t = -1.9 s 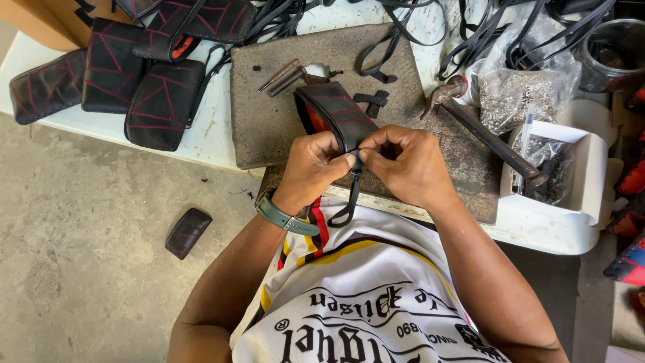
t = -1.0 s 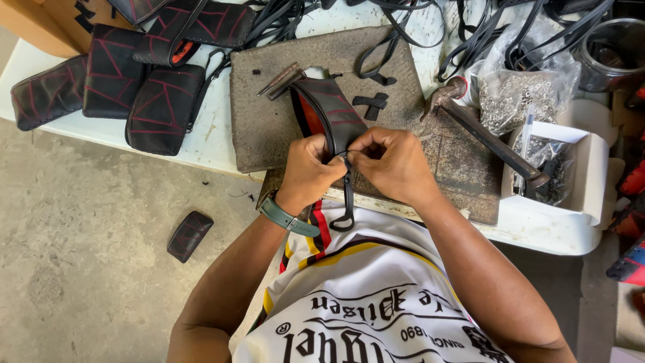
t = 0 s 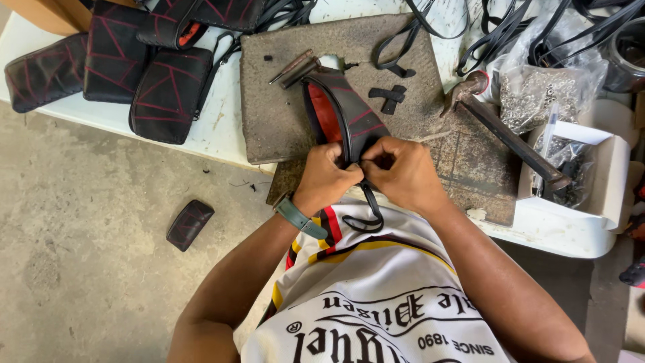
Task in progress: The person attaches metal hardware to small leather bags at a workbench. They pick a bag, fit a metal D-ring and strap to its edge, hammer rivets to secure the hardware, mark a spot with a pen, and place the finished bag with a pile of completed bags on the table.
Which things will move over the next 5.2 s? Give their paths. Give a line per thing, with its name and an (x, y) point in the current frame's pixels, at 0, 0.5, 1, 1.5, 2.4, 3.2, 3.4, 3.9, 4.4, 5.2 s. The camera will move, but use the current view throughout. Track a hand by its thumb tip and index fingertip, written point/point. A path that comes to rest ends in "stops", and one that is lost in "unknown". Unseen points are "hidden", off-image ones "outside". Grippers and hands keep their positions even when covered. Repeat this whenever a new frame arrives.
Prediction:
black red-stitched pouch with wrist strap: (343, 113) (369, 96) (392, 81) (402, 59) (393, 63) (394, 148) (424, 170) (447, 216) (333, 216) (310, 233)
left hand: (357, 167)/(350, 169) (378, 153)/(384, 143) (403, 142)/(404, 135) (437, 161)/(444, 142) (431, 175)/(447, 146) (448, 227)/(446, 204) (454, 241)/(448, 227) (440, 251)/(445, 242) (330, 207)/(344, 212) (318, 221)/(308, 214)
right hand: (368, 165)/(371, 161) (394, 172)/(408, 160) (438, 151)/(439, 144) (442, 161)/(479, 138) (443, 166)/(487, 137) (448, 210)/(448, 169) (450, 234)/(455, 178) (440, 263)/(451, 197) (340, 260)/(328, 237) (316, 265)/(304, 237)

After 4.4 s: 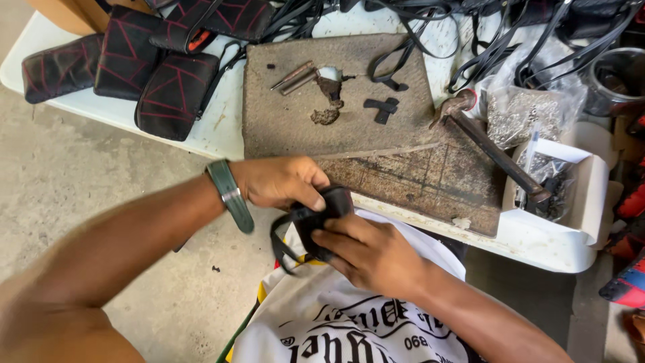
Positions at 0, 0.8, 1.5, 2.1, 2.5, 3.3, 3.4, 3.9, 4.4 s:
black red-stitched pouch with wrist strap: (322, 217) (300, 235) (298, 221) (296, 217) (297, 218) (301, 217) stops
steel rivet setter rod: (298, 83) (298, 83) (298, 83) (307, 75) (319, 75) (286, 176) (297, 188) (291, 195) (294, 194)
left hand: (320, 208)/(334, 214) (309, 224)/(300, 217) (299, 208)/(271, 194) (314, 90)/(297, 84) (319, 89)/(315, 88) (300, 184)/(302, 176) (309, 196)/(308, 187) (302, 201)/(300, 189) (302, 202)/(300, 189)
right hand: (326, 260)/(316, 236) (304, 267)/(294, 238) (314, 250)/(310, 207) (312, 247)/(309, 205) (312, 246)/(309, 204) stops

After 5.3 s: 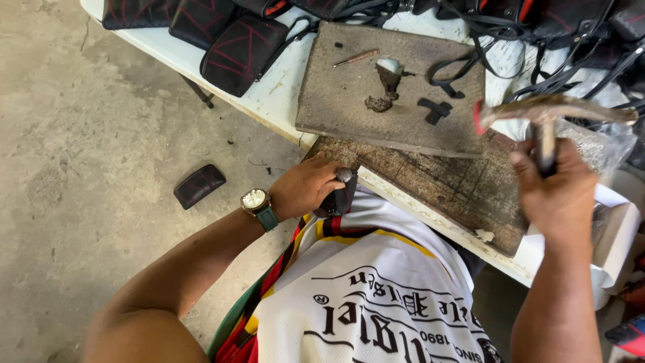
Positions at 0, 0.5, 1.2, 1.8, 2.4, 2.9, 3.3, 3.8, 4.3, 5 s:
black red-stitched pouch with wrist strap: (338, 197) (339, 194) (338, 194) (334, 199) (414, 193) (432, 140) (429, 149) (390, 154) (462, 79) outside
steel rivet setter rod: (344, 176) (349, 173) (340, 173) (322, 168) (371, 96) stops
claw hammer: (545, 141) (629, 154) (511, 144) (504, 169) stops
left hand: (339, 187)/(342, 170) (345, 183)/(344, 167) (338, 182)/(338, 171) (330, 176)/(329, 168) (363, 103)/(358, 100) (398, 131)/(396, 108) (383, 128)/(383, 106) (359, 139)/(359, 116) (358, 84)/(344, 62) (401, 174)/(396, 164)
right hand: (514, 159)/(529, 160) (544, 162)/(570, 149) (512, 162)/(524, 140) (332, 236)/(345, 190) (464, 200)/(478, 174) (480, 169)/(525, 142) (545, 158)/(538, 140) (468, 229)/(467, 177) (482, 146)/(494, 135) (539, 52)/(609, 17)

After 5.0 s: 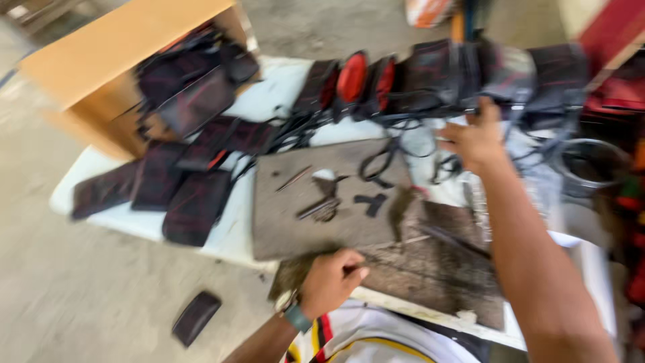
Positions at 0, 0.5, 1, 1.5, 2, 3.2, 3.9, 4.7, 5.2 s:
black red-stitched pouch: (250, 137) (259, 135) (261, 125) (301, 156) (392, 216) (382, 339) (404, 228) (407, 229) (440, 212)
translucent white pen: (519, 250) (519, 250) (519, 250) (519, 250) (519, 250) (519, 250) (555, 209) (568, 248) (590, 231)
left hand: (368, 270)/(362, 259) (275, 152)/(260, 124) (253, 130)/(247, 122) (263, 198)/(261, 176) (349, 252)/(338, 211) (365, 333)/(362, 295) (381, 247)/(376, 248) (383, 255)/(384, 250) (417, 216)/(421, 219)
right hand: (445, 126)/(486, 86) (435, 250)/(433, 245) (411, 274)/(413, 254) (402, 268)/(400, 234) (390, 258)/(401, 220) (420, 330)/(391, 293) (545, 224)/(554, 207) (543, 260)/(551, 256) (556, 233)/(556, 214)

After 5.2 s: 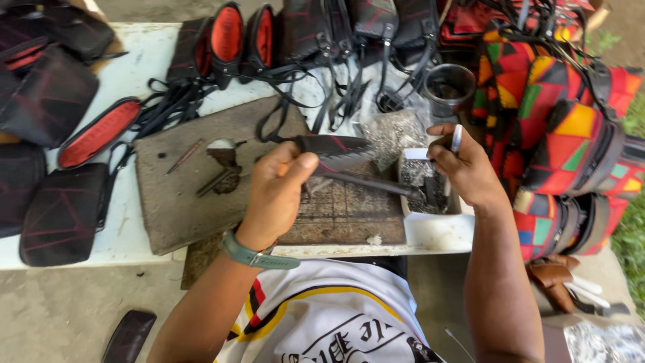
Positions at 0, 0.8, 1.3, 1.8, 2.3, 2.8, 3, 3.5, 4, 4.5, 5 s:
black red-stitched pouch with wrist strap: (305, 28) (305, 28) (305, 28) (305, 28) (301, 14) (236, 71) (234, 115) (283, 10) (299, 32) stops
black red-stitched pouch: (333, 151) (329, 132) (318, 149) (316, 145) (258, 166) (241, 167) (242, 173) (245, 174) (243, 168) (295, 154) (291, 165)
translucent white pen: (456, 141) (430, 119) (401, 136) (377, 150) hidden hidden hidden hidden hidden hidden hidden
small black leather tab: hidden (371, 143) (361, 181) (342, 166) hidden hidden hidden hidden hidden hidden (307, 170)
left hand: (310, 159)/(315, 162) (321, 143)/(325, 151) (325, 176)/(321, 180) (341, 180)/(327, 177) (287, 194)/(277, 194) (266, 193)/(259, 192) (264, 197)/(257, 195) (267, 203)/(261, 200) (256, 192)/(252, 187) (311, 167)/(304, 166) (274, 149)/(282, 163)
right hand: (434, 150)/(431, 135) (384, 129)/(383, 117) (366, 174)/(359, 166) (347, 166)/(342, 152) (306, 21)/(333, 44) (308, 88)/(317, 58) (307, 127)/(310, 96) (325, 32)/(340, 29) outside (310, 167)/(308, 148) (314, 153)/(311, 146)

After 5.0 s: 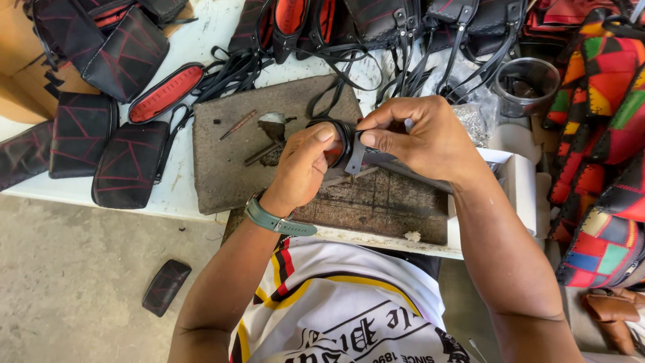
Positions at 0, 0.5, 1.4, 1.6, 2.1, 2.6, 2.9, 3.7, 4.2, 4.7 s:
black red-stitched pouch: (341, 146) (352, 147) (344, 140) (336, 143) (336, 142) (322, 140) (323, 142) (322, 141) (350, 145) (353, 137)
translucent white pen: hidden (404, 126) (498, 163) (473, 149) (473, 141) (429, 169) (434, 180) (445, 164) (480, 181) (420, 205)
small black leather tab: (356, 154) (353, 153) (344, 139) (341, 140) (345, 141) (347, 147) (355, 150) (361, 149) (358, 136) (372, 129)
left hand: (326, 128)/(331, 144) (344, 146)/(337, 158) (343, 147)/(343, 143) (342, 150)/(341, 143) (345, 149)/(342, 150) (345, 161)/(342, 159) (354, 162)/(347, 160) (363, 164)/(352, 155) (358, 148)/(355, 145) (372, 141)/(357, 140)
right hand: (366, 138)/(364, 130) (358, 134)/(357, 124) (486, 144)/(506, 141) (464, 143)/(463, 147) (400, 143)/(410, 134) (364, 157)/(375, 152) (369, 158)/(379, 156) (377, 155)/(393, 151) (394, 163)/(406, 159) (378, 173)/(382, 171)

